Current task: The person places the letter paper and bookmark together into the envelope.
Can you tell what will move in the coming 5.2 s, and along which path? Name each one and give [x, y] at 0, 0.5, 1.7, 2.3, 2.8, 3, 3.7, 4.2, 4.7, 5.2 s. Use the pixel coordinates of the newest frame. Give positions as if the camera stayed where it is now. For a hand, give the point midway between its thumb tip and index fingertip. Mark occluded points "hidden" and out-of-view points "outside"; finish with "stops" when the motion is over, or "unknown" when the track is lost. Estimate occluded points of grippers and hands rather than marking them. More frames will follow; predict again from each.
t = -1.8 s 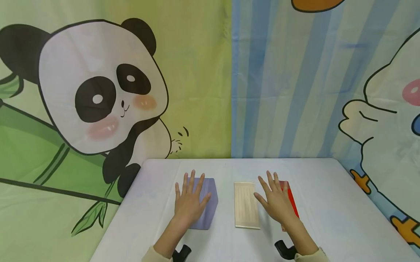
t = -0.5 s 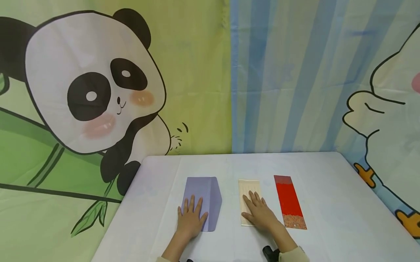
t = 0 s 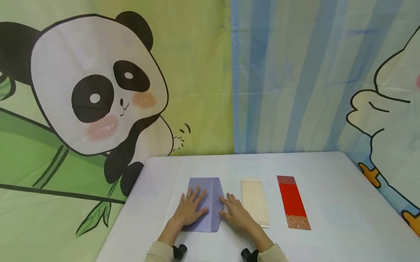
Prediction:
purple envelope: [203, 204] [203, 204] [206, 205] [207, 204] [211, 204] stops
left hand: [204, 201] [205, 205] [211, 204] [209, 200] [216, 204] stops

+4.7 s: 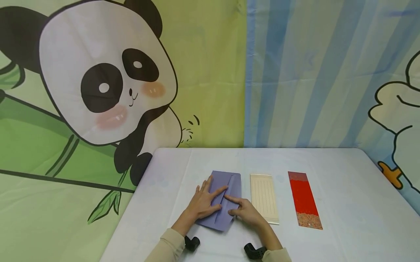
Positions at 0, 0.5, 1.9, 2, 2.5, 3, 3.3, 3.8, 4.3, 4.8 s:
left hand: [223, 197] [223, 199] [219, 201] [219, 201] [214, 199] stops
right hand: [226, 204] [226, 206] [225, 206] [225, 206] [224, 205] [225, 203] [247, 196] [260, 198] stops

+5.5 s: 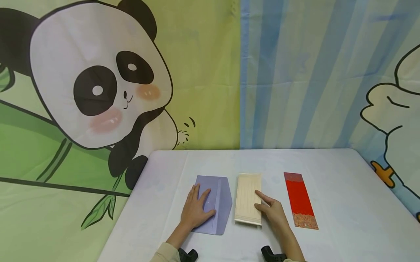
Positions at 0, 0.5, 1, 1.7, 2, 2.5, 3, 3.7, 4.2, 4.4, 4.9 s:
cream lined letter paper: [249, 199] [230, 200] [229, 201] [227, 203] [226, 205] [225, 207] [224, 205] [220, 203] stops
right hand: [254, 199] [235, 201] [234, 202] [232, 205] [232, 205] [229, 208] [227, 205] [219, 204] stops

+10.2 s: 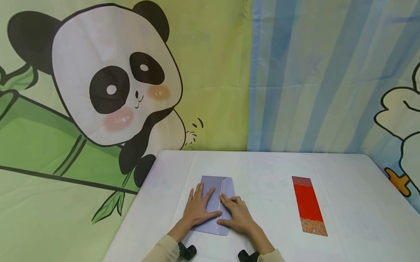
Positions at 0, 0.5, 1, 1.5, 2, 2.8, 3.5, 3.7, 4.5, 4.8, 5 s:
right hand: [217, 209] [217, 209] [216, 210] [216, 210] [216, 210] [271, 199] [305, 203] [303, 203] [302, 204] [304, 204] [306, 204]

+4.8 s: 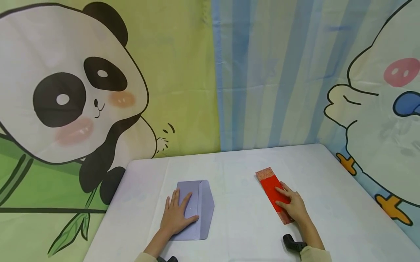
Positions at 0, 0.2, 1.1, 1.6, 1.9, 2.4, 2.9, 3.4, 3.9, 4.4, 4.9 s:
red bookmark: [276, 196] [277, 197] [229, 202] [209, 211] [208, 207] [206, 208] [205, 207] [202, 208] stops
right hand: [276, 195] [278, 195] [231, 203] [211, 210] [211, 206] [209, 207] [207, 206] [202, 207] [202, 211] stops

